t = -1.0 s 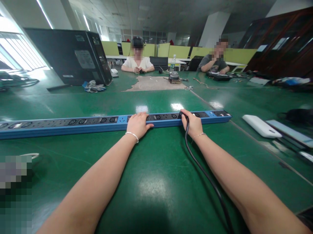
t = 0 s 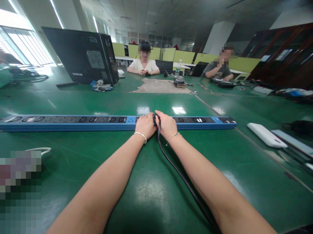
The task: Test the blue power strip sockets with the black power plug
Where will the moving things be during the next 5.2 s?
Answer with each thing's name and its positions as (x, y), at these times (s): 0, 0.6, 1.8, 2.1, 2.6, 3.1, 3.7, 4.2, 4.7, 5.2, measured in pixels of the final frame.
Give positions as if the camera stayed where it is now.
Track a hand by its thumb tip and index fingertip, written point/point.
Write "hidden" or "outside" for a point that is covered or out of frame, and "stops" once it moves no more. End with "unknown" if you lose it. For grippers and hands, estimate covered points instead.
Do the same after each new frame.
black power plug with cord: (155, 118) (160, 121) (130, 119) (129, 119) (95, 111) (98, 118) (89, 109) (127, 116) (130, 118) (143, 117)
left hand: (156, 121)/(153, 114) (158, 121)/(161, 115) (131, 120)/(133, 115) (134, 121)/(133, 116) (101, 112)/(97, 106) (103, 120)/(101, 114) (97, 113)/(93, 106) (130, 119)/(130, 112) (133, 121)/(133, 115) unknown
right hand: (157, 116)/(155, 112) (164, 129)/(162, 116) stops

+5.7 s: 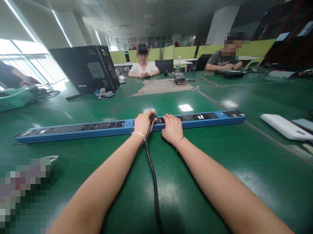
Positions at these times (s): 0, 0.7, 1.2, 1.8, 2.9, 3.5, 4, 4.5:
black power plug with cord: (153, 117) (155, 122) (153, 120) (168, 108) (189, 116) (218, 110) (216, 115) hidden
left hand: (156, 119)/(154, 114) (153, 122)/(155, 119) (153, 124)/(151, 115) (157, 127)/(152, 118) stops
right hand: (165, 127)/(163, 117) (156, 127)/(152, 113) (154, 121)/(152, 113) (168, 110)/(166, 102) (189, 118)/(186, 113) (220, 109)/(219, 105) (215, 114)/(213, 110) unknown

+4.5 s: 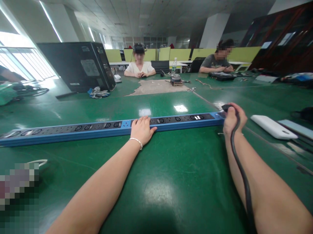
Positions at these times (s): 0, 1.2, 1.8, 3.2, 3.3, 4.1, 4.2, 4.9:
black power plug with cord: hidden (218, 111) (212, 113) (188, 115) (188, 115) (171, 116) (166, 118) (150, 120)

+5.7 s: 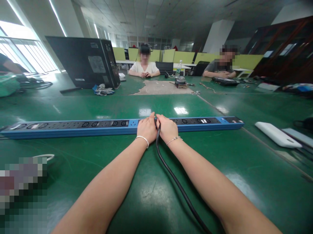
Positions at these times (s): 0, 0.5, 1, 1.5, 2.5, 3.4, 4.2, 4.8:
black power plug with cord: (156, 120) (160, 122) (161, 122) (139, 109) (131, 121) (100, 118) (102, 122) (129, 118)
left hand: (157, 122)/(153, 113) (160, 126)/(161, 115) (158, 123)/(163, 118) (140, 112)/(138, 106) (136, 124)/(134, 118) (105, 121)/(102, 116) (106, 125)/(104, 119) (132, 121)/(129, 114)
right hand: (157, 120)/(155, 116) (165, 132)/(162, 116) (165, 132)/(163, 118) (164, 131)/(161, 120) unknown

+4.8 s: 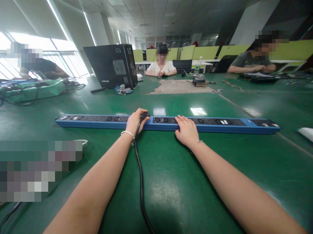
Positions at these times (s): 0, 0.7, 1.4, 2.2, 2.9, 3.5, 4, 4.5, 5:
black power plug with cord: (145, 115) (146, 118) (153, 111) (175, 117) (175, 120) (194, 111) (215, 118) (213, 119) (211, 120)
left hand: (147, 118)/(145, 112) (149, 121)/(148, 115) (156, 114)/(153, 107) (177, 119)/(176, 115) (171, 123)/(166, 113) (174, 129)/(167, 117) stops
right hand: (178, 129)/(175, 118) (179, 129)/(176, 118) (188, 126)/(185, 117) (185, 126)/(181, 113) (173, 123)/(171, 115) (193, 113)/(193, 106) (218, 119)/(215, 113) (214, 120)/(211, 114) (211, 124)/(208, 117)

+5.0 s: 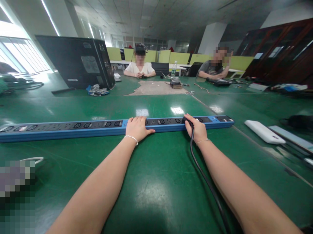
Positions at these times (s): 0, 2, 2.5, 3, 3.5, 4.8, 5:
black power plug with cord: (186, 120) (225, 112) (215, 118) (216, 114) (209, 118) (192, 113) (175, 115)
right hand: (186, 123)/(183, 116) (226, 114)/(225, 109) (217, 119)/(215, 115) (219, 114)/(218, 111) (209, 120)/(207, 115) (193, 114)/(191, 110) (177, 114)/(175, 110)

